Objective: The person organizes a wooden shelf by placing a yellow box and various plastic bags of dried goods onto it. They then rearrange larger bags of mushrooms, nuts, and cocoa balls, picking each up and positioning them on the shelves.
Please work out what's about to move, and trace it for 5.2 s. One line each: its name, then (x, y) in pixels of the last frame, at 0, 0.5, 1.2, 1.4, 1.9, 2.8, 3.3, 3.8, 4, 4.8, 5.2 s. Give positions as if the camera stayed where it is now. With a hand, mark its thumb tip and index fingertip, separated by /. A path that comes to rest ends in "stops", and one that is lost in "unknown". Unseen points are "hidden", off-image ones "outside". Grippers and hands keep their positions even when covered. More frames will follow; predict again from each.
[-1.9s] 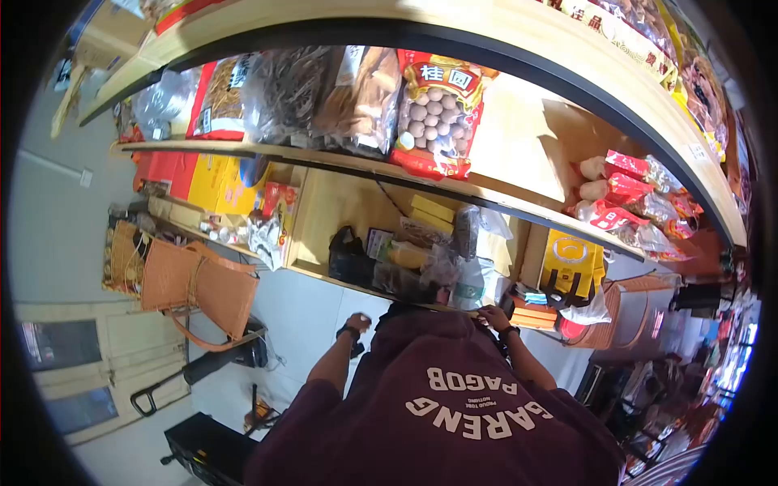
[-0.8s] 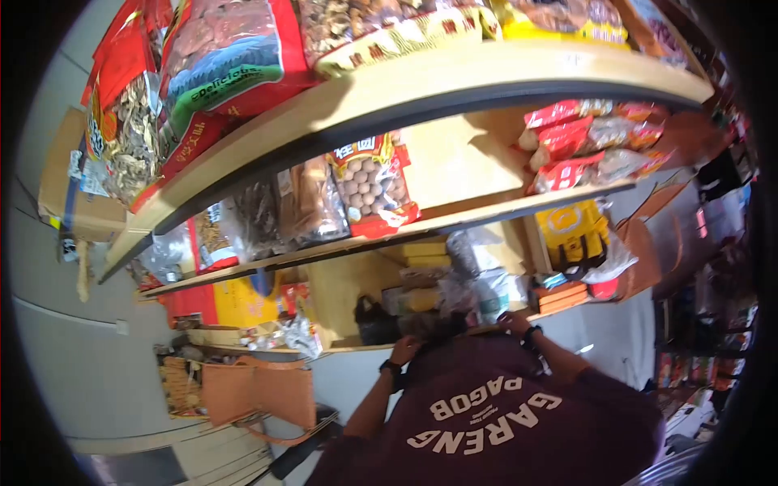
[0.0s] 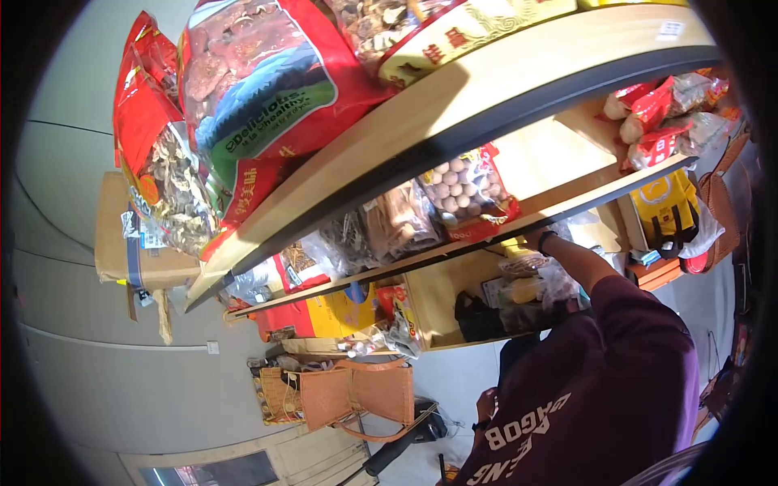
yellow box: (511, 245) (517, 252) (537, 315) (564, 321) (568, 196) (550, 197) stops
yellow box: (518, 255) (518, 255) (518, 255) (518, 255) (518, 255) (518, 255) (518, 255) (518, 255) (518, 255) (514, 248) (545, 277)
left hand: (499, 391)/(502, 389) (492, 376)/(493, 373) (543, 330)/(521, 306) (572, 332)/(562, 311) (572, 215)/(558, 187) (561, 210)/(546, 185) (537, 286)/(520, 273) (536, 322)/(535, 317) (536, 325)/(535, 320) (510, 311)/(510, 307) (521, 302)/(496, 280)
right hand: (521, 248)/(517, 227) (521, 246)/(517, 232) (554, 322)/(549, 308) (573, 326)/(568, 307) (609, 152)/(591, 168) (569, 184)/(569, 179) (588, 267)/(589, 252) (541, 274)/(532, 259) (534, 256)/(528, 243) (527, 246)/(520, 236) (564, 283)/(555, 263)

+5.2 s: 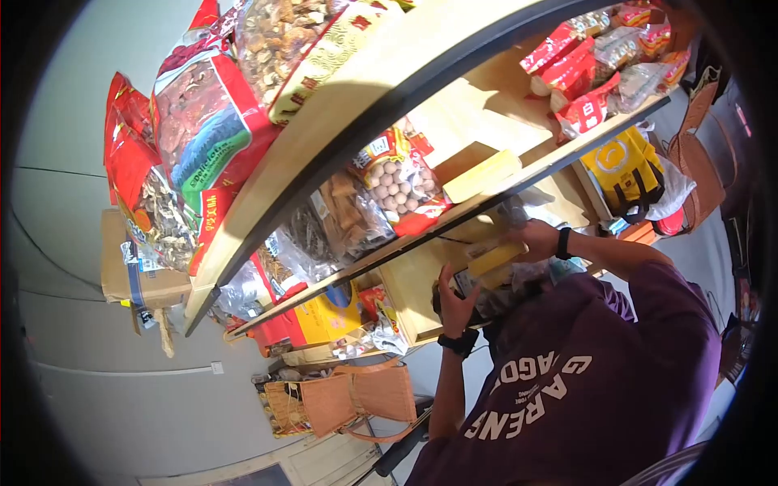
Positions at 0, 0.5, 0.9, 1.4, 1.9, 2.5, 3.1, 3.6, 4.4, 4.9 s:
yellow box: (496, 258) (526, 275) (517, 268) (491, 212) (461, 158) (468, 157) stops
left hand: (477, 285)/(450, 266) (523, 295)/(507, 272) (511, 291)/(506, 273) (486, 233)/(444, 206) (456, 178)/(419, 161) (463, 177)/(436, 165) (466, 173)/(433, 164) (464, 183)/(443, 174) (484, 324)/(483, 321) (501, 334)/(500, 331)
right hand: (515, 261)/(505, 243) (543, 285)/(536, 252) (537, 281)/(532, 248) (516, 227)/(516, 188) (489, 171)/(485, 134) (490, 166)/(485, 138) (484, 149)/(487, 138) (478, 150)/(481, 141) (536, 246)/(537, 232) (541, 204)/(547, 193)

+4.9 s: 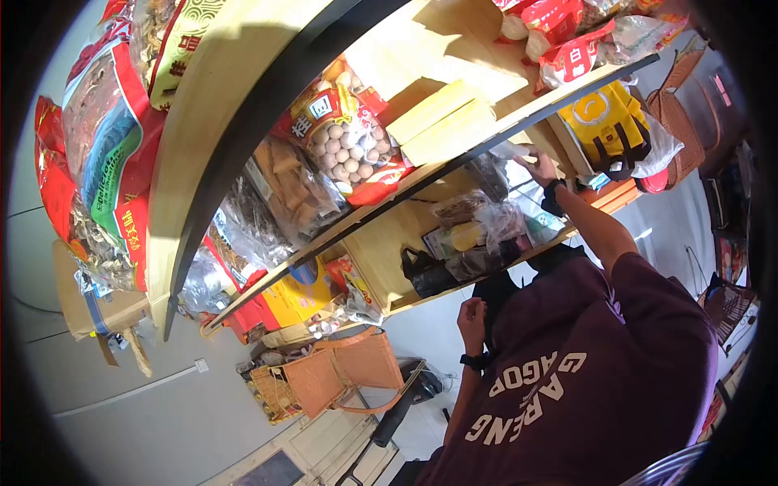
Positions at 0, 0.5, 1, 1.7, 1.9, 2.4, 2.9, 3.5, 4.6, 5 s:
zip bag of white goods: (515, 166) (534, 188) (534, 225) (445, 84) (460, 27) hidden hidden hidden outside outside
left hand: (481, 303)/(480, 299) (483, 283)/(480, 278) (541, 256)/(523, 225) (502, 119)/(461, 79) (493, 63)/(459, 31) (494, 7)/outside (505, 10)/outside (471, 24)/(465, 18) (485, 265)/(484, 257) (492, 297)/(491, 291)
right hand: (514, 158)/(520, 145) (547, 178)/(550, 177) (564, 213)/(552, 205) (565, 149)/(571, 104) (561, 126)/(574, 100) (549, 143)/(543, 106) (554, 139)/(544, 106) (548, 137)/(539, 106) (544, 178)/(543, 159) (508, 218)/(512, 190)

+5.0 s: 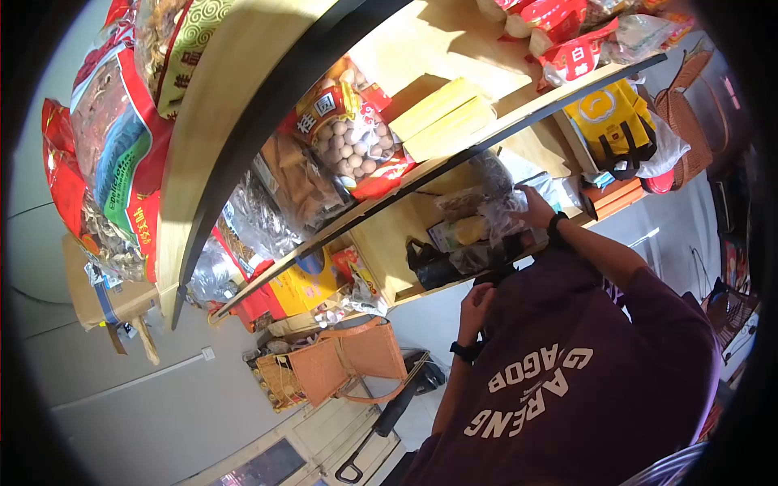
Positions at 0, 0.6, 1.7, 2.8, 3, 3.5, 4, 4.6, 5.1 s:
zip bag of yellow grains: (469, 230) (469, 230) (463, 238) (519, 64) (514, 67) (493, 53) (509, 77) stops
zip bag of dark dried goods: (491, 173) (492, 168) (527, 163) stops
left hand: (492, 292)/(492, 285) (493, 302)/(492, 296) (463, 295)/(455, 288) (484, 36)/(478, 30) (479, 50)/(470, 39) (446, 42)/(448, 37) (491, 68)/(490, 68) (478, 84)/(472, 73) (466, 222)/(466, 217)
right hand: (511, 214)/(516, 186) (493, 188)/(505, 160) (465, 248)/(467, 242) (576, 45)/(570, 43) (559, 36)/(557, 37) (511, 2)/(514, 3) (541, 43)/(540, 38) (555, 60)/(551, 47) (543, 179)/(542, 167)

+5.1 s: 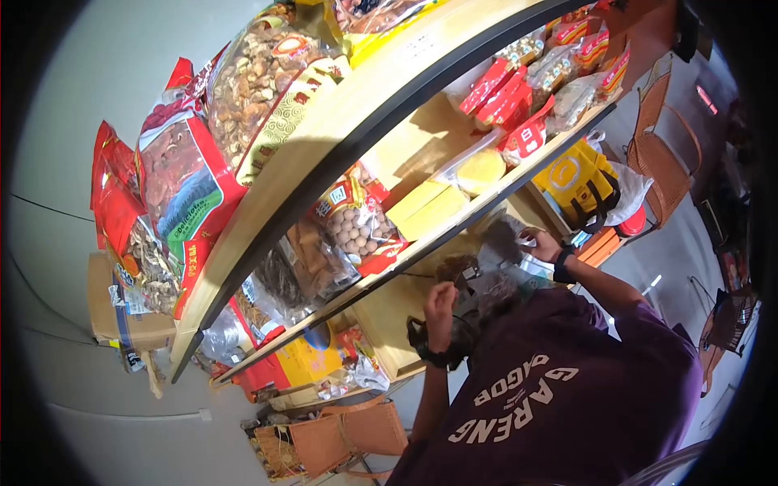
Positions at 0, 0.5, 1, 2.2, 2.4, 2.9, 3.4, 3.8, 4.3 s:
zip bag of dark dried goods: (503, 239) (507, 235) (506, 239) (470, 291) (464, 291) (443, 298) (448, 287) (420, 287) (426, 288)
left hand: (451, 288)/(452, 284) (466, 351)/(466, 347) (474, 358)/(474, 355) (494, 323)/(479, 309) (489, 324)/(474, 313) (470, 328)/(453, 314) (475, 321)/(457, 303) (447, 317)/(429, 306) (453, 316)/(432, 304)
right hand: (520, 248)/(519, 238) (521, 253)/(527, 230) (516, 256)/(527, 228) (505, 321)/(489, 288) (497, 317)/(483, 288) (470, 316)/(455, 290) (479, 309)/(465, 284) (483, 300)/(506, 274) (599, 389)/(597, 388)

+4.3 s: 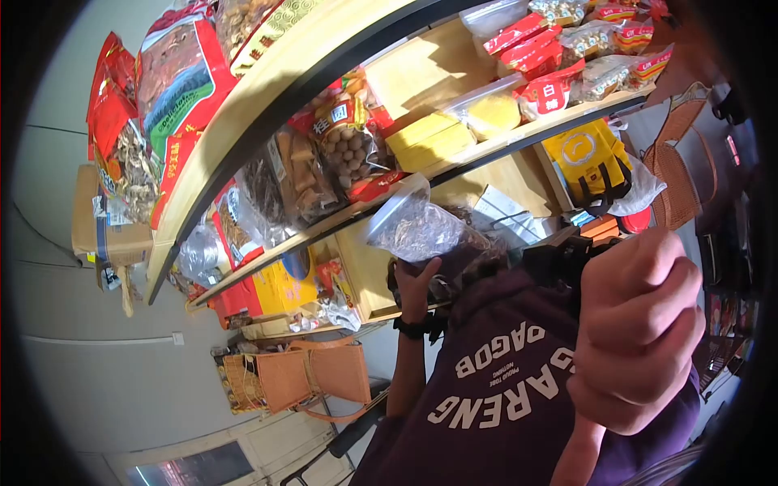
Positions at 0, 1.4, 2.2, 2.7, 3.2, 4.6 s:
zip bag of dark dried goods: (415, 225) (402, 83) (466, 70) stops
left hand: (437, 259)/(417, 243) (428, 100)/(400, 77) (475, 103)/(470, 83) (406, 170)/(403, 164) (445, 286)/(446, 282) (458, 293)/(448, 283)
right hand: (603, 366)/(595, 366) (474, 207)/(499, 216) (468, 254)/(481, 255) (488, 215)/(497, 226) (492, 256)/(491, 236) (491, 255)/(481, 222)

